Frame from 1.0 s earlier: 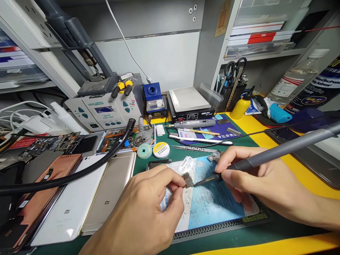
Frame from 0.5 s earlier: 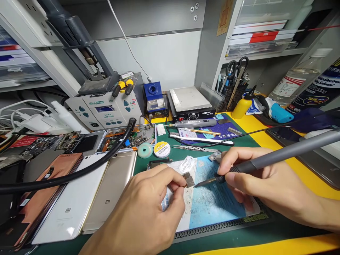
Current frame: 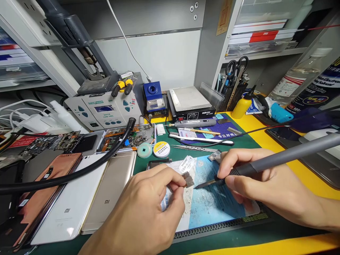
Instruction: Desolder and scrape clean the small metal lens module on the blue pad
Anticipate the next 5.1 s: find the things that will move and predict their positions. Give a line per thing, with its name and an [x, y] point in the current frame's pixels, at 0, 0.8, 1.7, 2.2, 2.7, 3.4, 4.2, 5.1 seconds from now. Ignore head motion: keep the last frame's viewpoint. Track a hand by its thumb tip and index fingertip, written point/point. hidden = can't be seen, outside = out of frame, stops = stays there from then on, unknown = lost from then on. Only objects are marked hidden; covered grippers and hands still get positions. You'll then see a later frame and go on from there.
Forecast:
grey soldering iron: [264, 164] [263, 160] [265, 167] [267, 173] [269, 179] [263, 149] [269, 140] [283, 143]
small metal lens module with flex cable: [188, 179] [188, 179] [188, 180] [188, 179] [187, 179] [188, 180] [178, 179] [187, 191]
left hand: [176, 185]/[186, 191] [175, 184]/[185, 191] [175, 185]/[184, 192] [175, 185]/[185, 191] [176, 184]/[184, 190] [176, 184]/[185, 190] [172, 183]/[178, 190] [183, 192]/[180, 194]
right hand: [217, 183]/[220, 181] [215, 174]/[221, 175] [217, 176]/[220, 180] [219, 178]/[221, 185] [224, 184]/[225, 190] [219, 158]/[222, 165] [223, 153]/[232, 162] [227, 151]/[240, 163]

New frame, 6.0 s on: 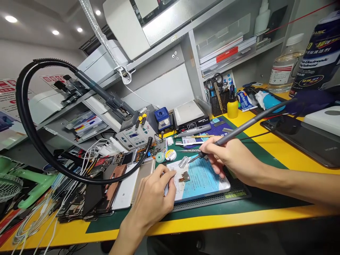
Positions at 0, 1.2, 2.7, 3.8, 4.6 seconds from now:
grey soldering iron: [233, 135] [232, 135] [223, 138] [216, 140] [217, 144]
left hand: [171, 178]/[177, 173] [169, 180]/[179, 176] [167, 175]/[176, 171] [178, 179]/[180, 181] [178, 180]/[180, 182]
right hand: [199, 148]/[207, 154] [199, 149]/[206, 154] [197, 148]/[205, 156] [198, 148]/[204, 155] [198, 156]/[205, 163]

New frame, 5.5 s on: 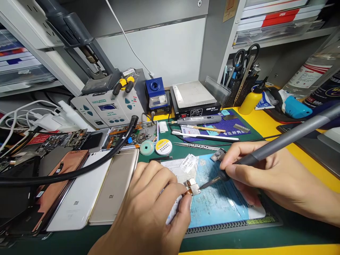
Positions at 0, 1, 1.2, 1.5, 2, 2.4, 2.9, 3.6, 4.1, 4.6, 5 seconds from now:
right hand: [219, 173]/[225, 175] [220, 173]/[225, 173] [220, 176]/[223, 174] [221, 177]/[224, 174] [222, 177]/[224, 174] [220, 176]/[224, 175] [222, 179]/[225, 177] [220, 175]/[223, 174] [219, 170]/[225, 170] [218, 174]/[222, 172] [220, 170]/[226, 171]

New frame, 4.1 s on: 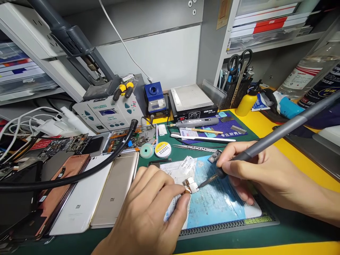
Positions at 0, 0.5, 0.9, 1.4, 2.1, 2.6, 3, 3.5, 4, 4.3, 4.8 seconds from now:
right hand: [216, 171]/[221, 171] [215, 175]/[219, 173] [216, 171]/[222, 172] [214, 168]/[221, 172] [212, 165]/[219, 171] [213, 169]/[220, 172] [212, 167]/[219, 172] [211, 168]/[219, 172] [213, 171]/[218, 173] [217, 165]/[223, 169] [215, 162]/[221, 168]

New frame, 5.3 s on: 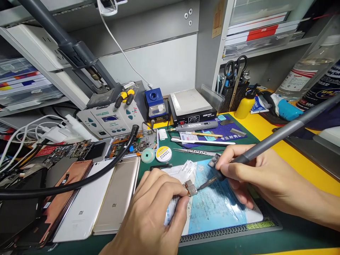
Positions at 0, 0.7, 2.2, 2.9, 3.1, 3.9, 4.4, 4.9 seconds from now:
left hand: [179, 195]/[188, 199] [179, 195]/[190, 200] [178, 197]/[183, 190] [178, 198]/[187, 194] [178, 198]/[185, 195] [180, 195]/[186, 196] [179, 195]/[185, 195] [178, 196]/[184, 194]
right hand: [216, 171]/[222, 174] [212, 172]/[220, 178] [213, 168]/[218, 175] [214, 166]/[221, 173] [212, 173]/[219, 177] [215, 181]/[218, 179] [213, 168]/[221, 174] [215, 175]/[220, 172]

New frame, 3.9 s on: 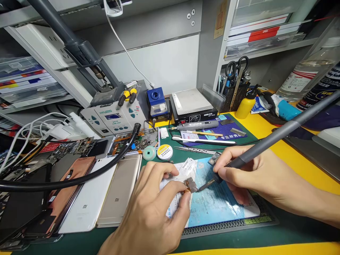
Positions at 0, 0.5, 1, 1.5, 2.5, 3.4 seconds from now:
grey soldering iron: [252, 152] [252, 148] [251, 146] [258, 148] [274, 145] [299, 135]
left hand: [180, 191]/[187, 191] [179, 191]/[186, 190] [178, 191]/[185, 189] [172, 192]/[182, 191] [170, 190]/[181, 179] [198, 164]/[184, 165]
right hand: [215, 177]/[217, 176] [213, 165]/[220, 171] [215, 171]/[220, 169] [220, 166]/[220, 168] [229, 146]/[227, 154] [238, 135]/[233, 138]

